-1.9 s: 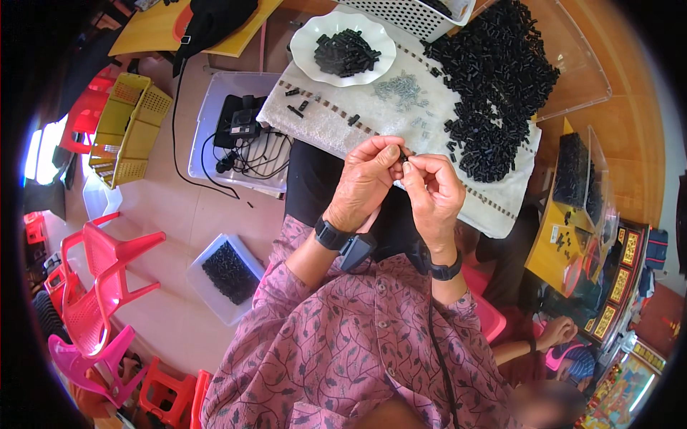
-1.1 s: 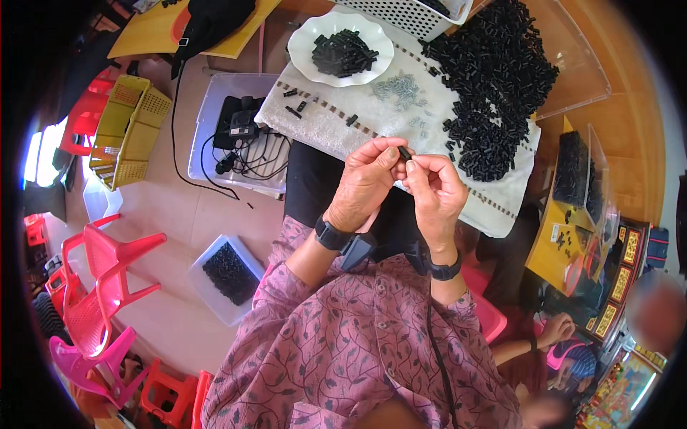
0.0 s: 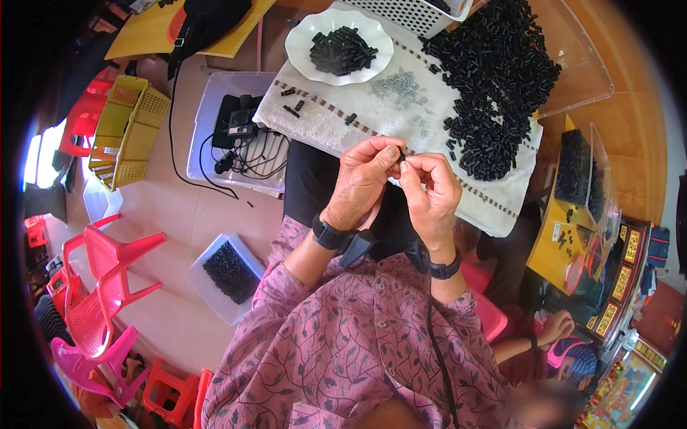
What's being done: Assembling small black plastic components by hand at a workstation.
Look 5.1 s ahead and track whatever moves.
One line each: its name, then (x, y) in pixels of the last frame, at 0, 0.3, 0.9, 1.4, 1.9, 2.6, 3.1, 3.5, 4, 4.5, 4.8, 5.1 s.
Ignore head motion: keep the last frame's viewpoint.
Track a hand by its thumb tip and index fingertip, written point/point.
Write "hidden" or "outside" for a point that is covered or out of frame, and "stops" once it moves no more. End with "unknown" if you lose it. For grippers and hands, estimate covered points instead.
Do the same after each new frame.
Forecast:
small black plastic clip: (400, 154) (401, 154) (399, 154) (406, 160) (406, 167) (415, 171) (419, 170) (413, 164) hidden hidden hidden hidden
right hand: (404, 167)/(410, 163) (403, 165)/(410, 162) (400, 164)/(410, 159) (399, 170)/(416, 157) (399, 177)/(412, 153) (405, 180)/(425, 167) (413, 177)/(428, 168) (415, 176)/(420, 161) (409, 181)/(412, 168) (407, 186)/(410, 179) (416, 187)/(418, 183) (411, 186)/(412, 182)

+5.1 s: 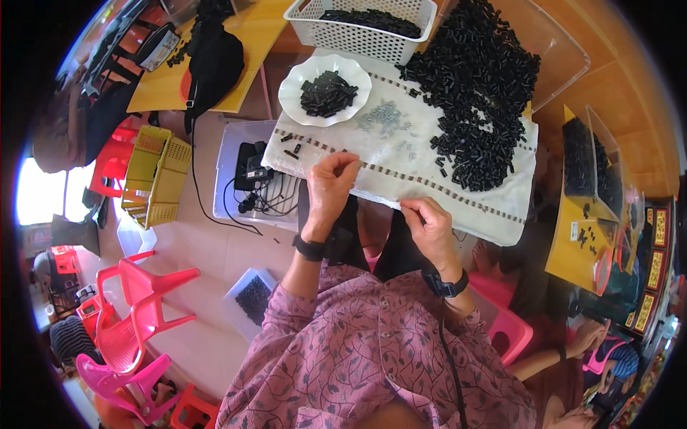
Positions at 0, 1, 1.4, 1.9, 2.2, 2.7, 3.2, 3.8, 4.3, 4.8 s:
small black plastic clip: (337, 148) (327, 125) hidden hidden hidden hidden hidden hidden hidden hidden
small black plastic clip half: hidden hidden hidden hidden hidden hidden (440, 162) (437, 173) (434, 182) (425, 190)
left hand: (357, 164)/(356, 161) (328, 132)/(323, 130) (333, 129)/(327, 123) (399, 175)/(397, 170) (402, 167)/(403, 162) (408, 174)/(408, 172) (426, 193)/(423, 194) (431, 174)/(442, 170) (430, 185)/(435, 179) (417, 190)/(426, 184)
right hand: (407, 208)/(407, 203) (407, 215)/(407, 209) (408, 217)/(408, 211) (411, 216)/(411, 212) (410, 216)/(410, 212) (413, 214)/(413, 210) (432, 202)/(433, 195) (443, 198)/(445, 194) (444, 198)/(446, 193) (439, 202)/(441, 197)

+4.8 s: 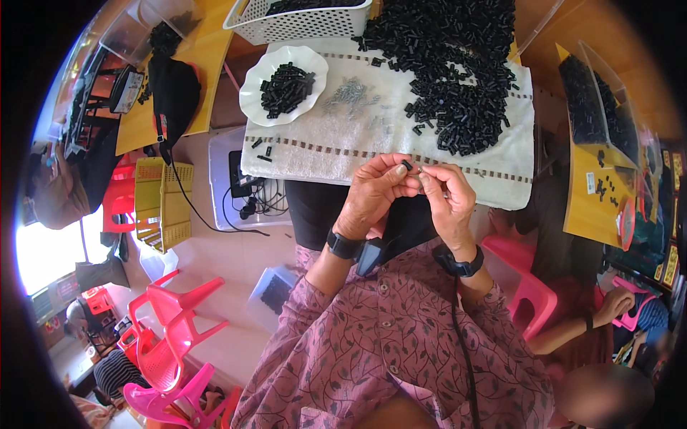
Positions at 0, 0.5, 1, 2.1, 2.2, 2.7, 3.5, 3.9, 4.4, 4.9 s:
small black plastic clip half: (407, 165) (408, 171) (408, 177) (405, 181) (404, 181) (401, 180) (395, 183) (396, 178) (396, 180) (384, 167)
small black plastic clip half: hidden hidden hidden hidden hidden hidden hidden (406, 132) (406, 132) (423, 127)
left hand: (399, 167)/(409, 158) (400, 173)/(409, 162) (403, 181)/(407, 170) (396, 182)/(405, 170) (395, 181)/(404, 168) (393, 182)/(402, 165) (391, 185)/(400, 168) (388, 180)/(397, 162) (390, 180)/(399, 168) (377, 169)/(386, 160)
right hand: (425, 176)/(426, 169) (423, 177)/(425, 170) (419, 179)/(420, 174) (413, 183)/(413, 177) (410, 183)/(410, 177) (409, 182)/(409, 175) (403, 184)/(402, 176) (405, 180)/(400, 172) (410, 180)/(407, 173) (434, 127)/(431, 122)

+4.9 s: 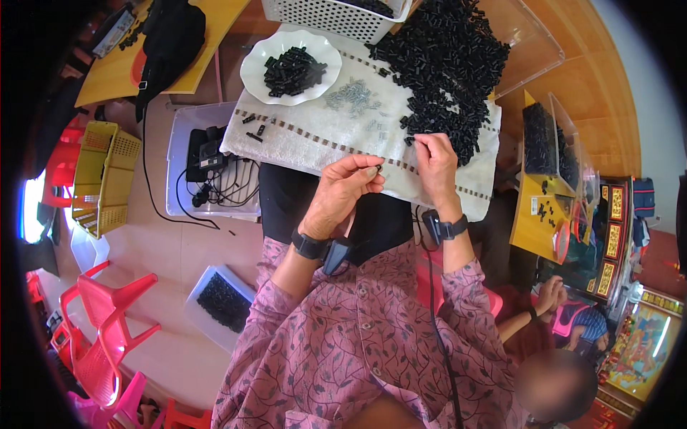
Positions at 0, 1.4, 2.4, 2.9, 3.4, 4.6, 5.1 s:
small black plastic clip half: (410, 140) (382, 165) (373, 166) (369, 165) (366, 167) (367, 170) (376, 170)
left hand: (371, 169)/(380, 162) (368, 163)/(379, 156) (361, 158)/(371, 152) (359, 157)/(366, 153) (351, 156)/(364, 151) (358, 157)/(361, 143) (375, 184)/(377, 156)
right hand: (419, 142)/(418, 137) (387, 171)/(389, 166) (376, 170)/(378, 169) (371, 172)/(375, 169) (371, 177)/(376, 166) (366, 178)/(369, 155) (370, 182)/(381, 161)

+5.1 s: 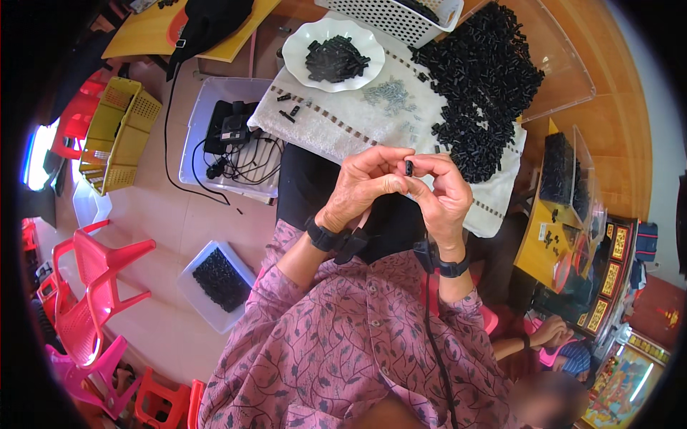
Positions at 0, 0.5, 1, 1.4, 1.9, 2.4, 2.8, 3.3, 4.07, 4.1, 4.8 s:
small black plastic clip half: (408, 167) (410, 168) (392, 152) hidden hidden hidden hidden hidden hidden hidden hidden
small black plastic clip half: (409, 168) (410, 170) (393, 153) hidden hidden hidden hidden hidden hidden hidden hidden
small black plastic clip half: hidden hidden hidden hidden hidden hidden (438, 148) (438, 148) (431, 154) (429, 155) (399, 163)
left hand: (405, 183)/(410, 155) (405, 181)/(412, 157) (384, 149)/(390, 141) (322, 89)/(325, 84) (318, 83)/(320, 80) (382, 163)/(383, 159) (390, 183)/(391, 181) (385, 183)/(387, 180) (392, 166)/(395, 165) (391, 166)/(394, 164) (388, 159)/(398, 156)
right hand: (400, 180)/(415, 161) (403, 181)/(417, 164) (397, 175)/(402, 150) (403, 184)/(405, 178) (408, 189)/(409, 185) (409, 188)/(409, 185) (405, 185)/(407, 184) (418, 186)/(420, 182) (430, 160)/(435, 156) (429, 161)/(433, 157) (418, 179)/(420, 171)

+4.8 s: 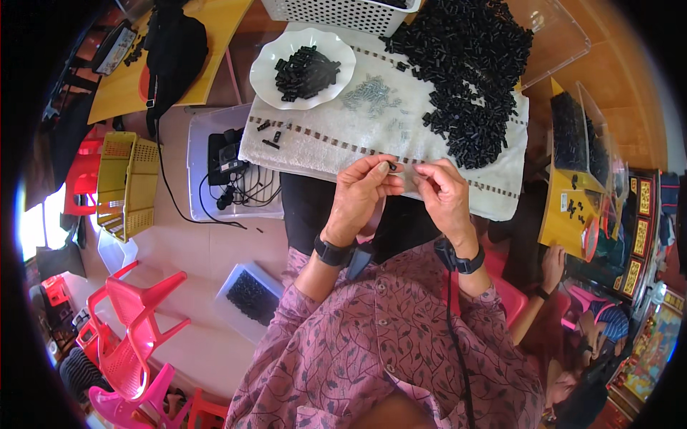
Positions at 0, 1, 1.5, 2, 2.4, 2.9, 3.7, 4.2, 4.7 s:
small black plastic clip half: (392, 166) (390, 165) (384, 162) (378, 160) (383, 161) (395, 167) (396, 171) (394, 170) (390, 167)
left hand: (381, 163)/(392, 157) (387, 171)/(390, 155) (387, 170)/(391, 157) (372, 163)/(382, 142) (377, 163)/(382, 149) (385, 166)/(392, 154) (389, 170)/(398, 162) (383, 164)/(395, 158) (377, 163)/(390, 159)
right hand: (418, 177)/(417, 169) (415, 180)/(417, 177) (418, 180)/(420, 179) (424, 174)/(421, 170) (423, 172)/(422, 169) (407, 172)/(410, 169) (404, 172)/(408, 173) (404, 171)/(406, 174) (440, 159)/(442, 159)

